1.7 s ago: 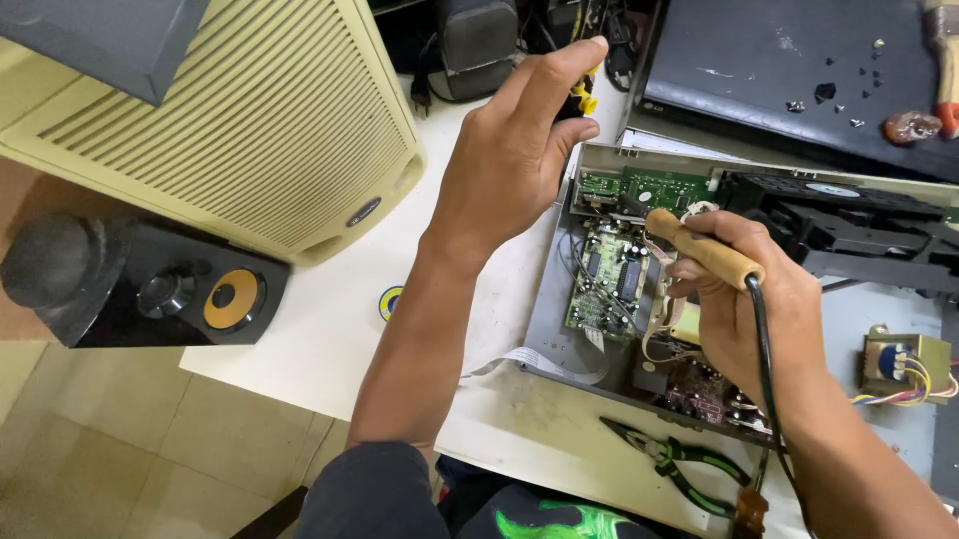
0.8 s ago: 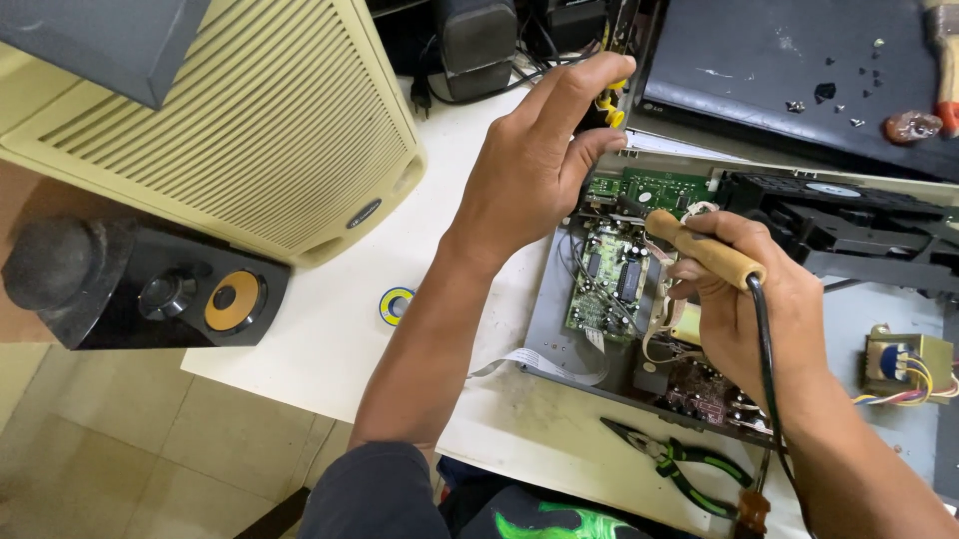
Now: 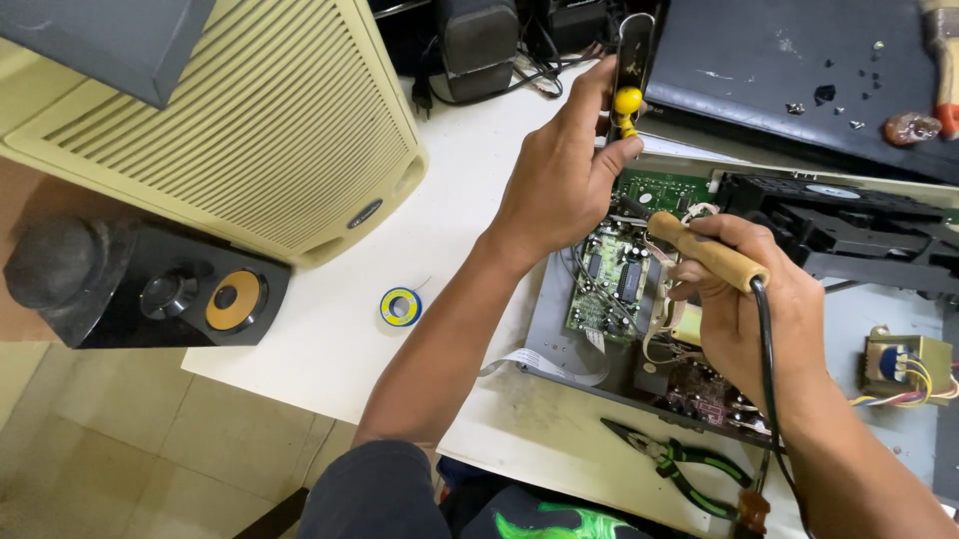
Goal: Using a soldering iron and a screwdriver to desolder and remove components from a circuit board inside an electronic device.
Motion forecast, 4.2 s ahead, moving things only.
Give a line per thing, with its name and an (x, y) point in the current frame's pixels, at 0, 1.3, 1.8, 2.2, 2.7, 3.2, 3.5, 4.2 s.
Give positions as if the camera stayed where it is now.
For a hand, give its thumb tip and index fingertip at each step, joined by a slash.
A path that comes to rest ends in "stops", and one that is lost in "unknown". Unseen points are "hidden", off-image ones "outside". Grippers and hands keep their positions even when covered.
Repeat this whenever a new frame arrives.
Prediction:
black and yellow desoldering pump: (625, 120) (637, 131) (603, 110) (626, 122) (641, 137) (602, 98) (578, 93) (565, 90)
left hand: (636, 142)/(614, 62) (641, 150)/(642, 97) (604, 126)/(612, 81) (629, 139)/(630, 95) (638, 158)/(641, 104) (617, 126)/(576, 20) (595, 126)/(560, 9) (575, 115)/(575, 61)
right hand: (715, 256)/(701, 228) (711, 258)/(719, 236) (702, 255)/(710, 232) stops

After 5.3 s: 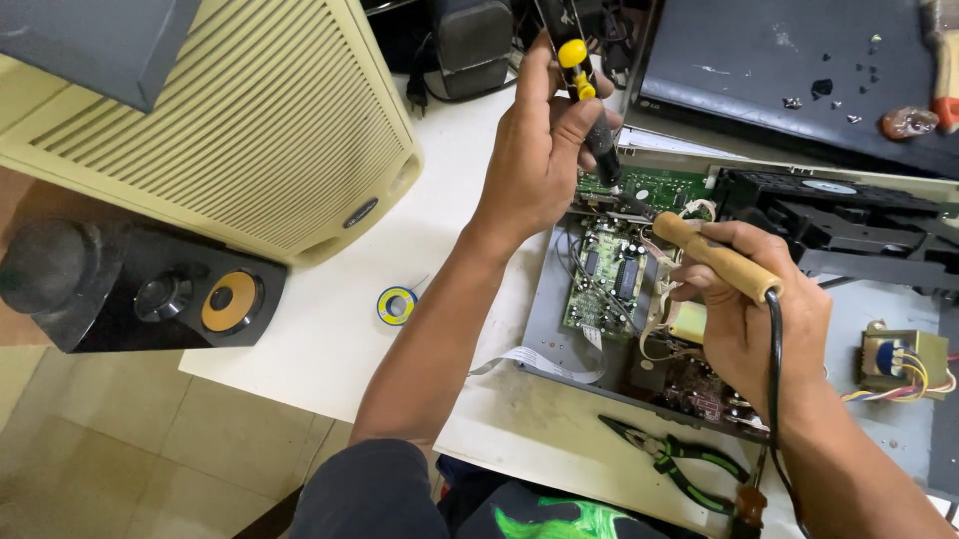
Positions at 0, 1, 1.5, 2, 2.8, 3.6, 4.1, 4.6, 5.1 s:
black and yellow desoldering pump: (583, 84) (649, 154) (591, 107) (621, 120) (631, 125) stops
left hand: (592, 96)/(571, 33) (650, 171)/(658, 131) (604, 127)/(612, 73) (627, 138)/(631, 97) (636, 148)/(636, 87) (637, 148)/(637, 82) (638, 147)/(634, 81) (641, 151)/(632, 78) (642, 151)/(640, 88)

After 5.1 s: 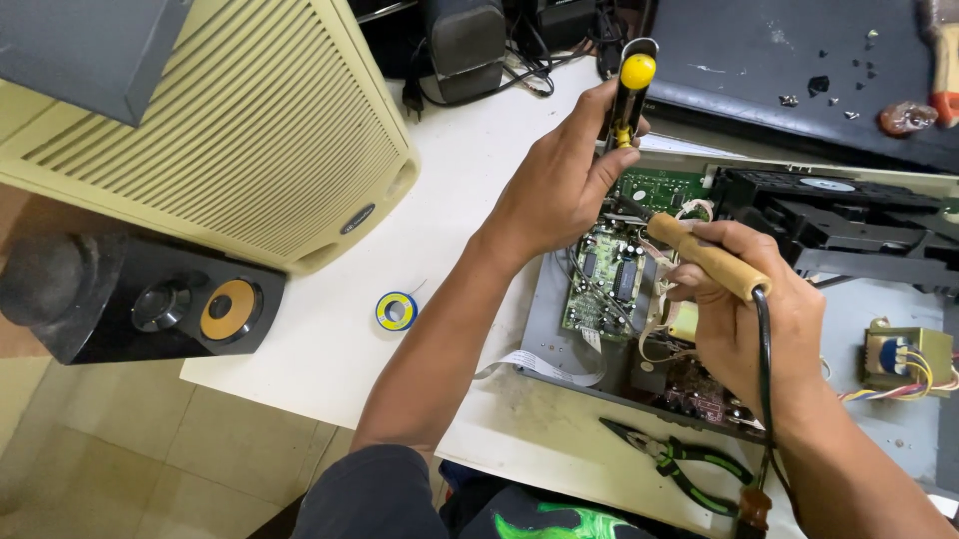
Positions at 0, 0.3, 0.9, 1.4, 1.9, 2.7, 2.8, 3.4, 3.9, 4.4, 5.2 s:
black and yellow desoldering pump: (623, 129) (608, 116) (563, 101) (554, 86) (543, 86) (552, 87) (558, 92) (650, 327) (628, 383) (622, 386) (617, 381)
left hand: (635, 152)/(631, 89) (620, 141)/(611, 62) (565, 111)/(580, 75) (562, 102)/(552, 35) (569, 107)/(518, 25) (575, 104)/(493, 13) (579, 108)/(509, 3) (551, 96)/(573, 99) (574, 263)/(564, 269) (527, 325)/(553, 331) (540, 354)/(567, 334)

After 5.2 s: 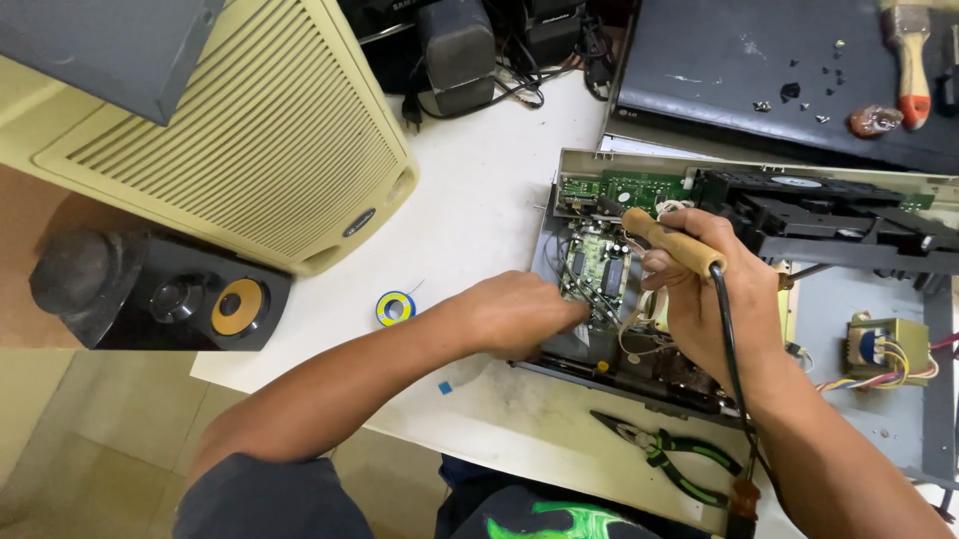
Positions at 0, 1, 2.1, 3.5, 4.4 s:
black and yellow desoldering pump: (602, 371) (587, 348) (469, 190) (484, 203) (409, 195)
left hand: (531, 348)/(556, 329) (556, 329)/(570, 316) (480, 193)/(499, 181) (480, 214)/(504, 231) (396, 177)/(420, 183)

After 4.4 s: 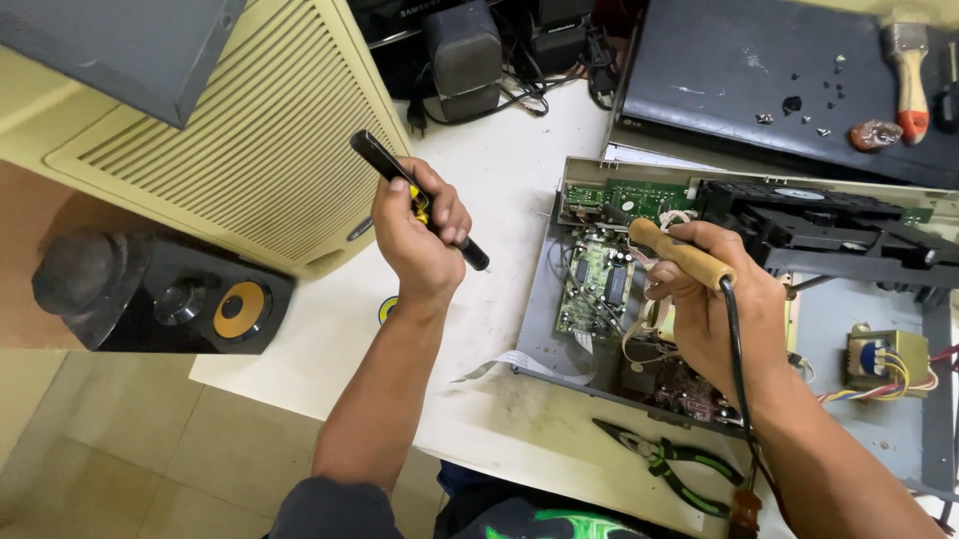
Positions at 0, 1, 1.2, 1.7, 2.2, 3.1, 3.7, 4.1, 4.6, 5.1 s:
black and yellow desoldering pump: (420, 202) (478, 153) (493, 142) (470, 152) (459, 150) (477, 133) (496, 137) (496, 149) (489, 146) (467, 139)
left hand: (406, 184)/(429, 190) (506, 159)/(486, 104) (488, 130)/(499, 68) (443, 130)/(501, 166) (482, 134)/(488, 106) (449, 76)/(517, 119) (495, 104)/(513, 115) (496, 130)/(501, 111) (478, 108)/(496, 112) (454, 107)/(461, 76)

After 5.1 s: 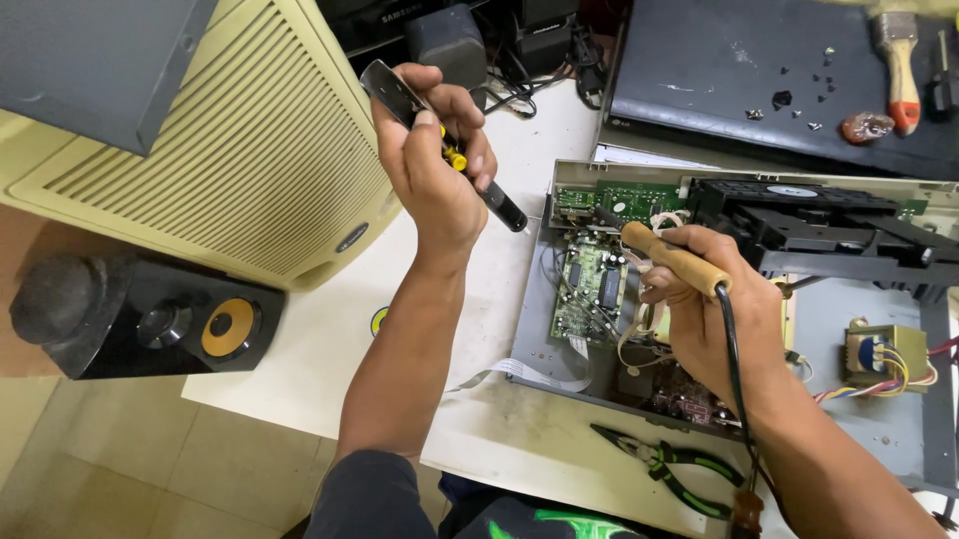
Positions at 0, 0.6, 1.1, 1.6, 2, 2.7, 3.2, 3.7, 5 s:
black and yellow desoldering pump: (448, 150) (460, 164) (463, 137) (469, 112) (434, 146) (423, 143) (427, 142) (476, 153) (468, 174)
left hand: (433, 118)/(438, 85) (438, 118)/(462, 142) (444, 96)/(476, 82) (463, 109)/(481, 54) (387, 102)/(460, 167) (411, 119)/(432, 123) (413, 117)/(440, 127) (509, 148)/(492, 109) (474, 179)/(500, 189)

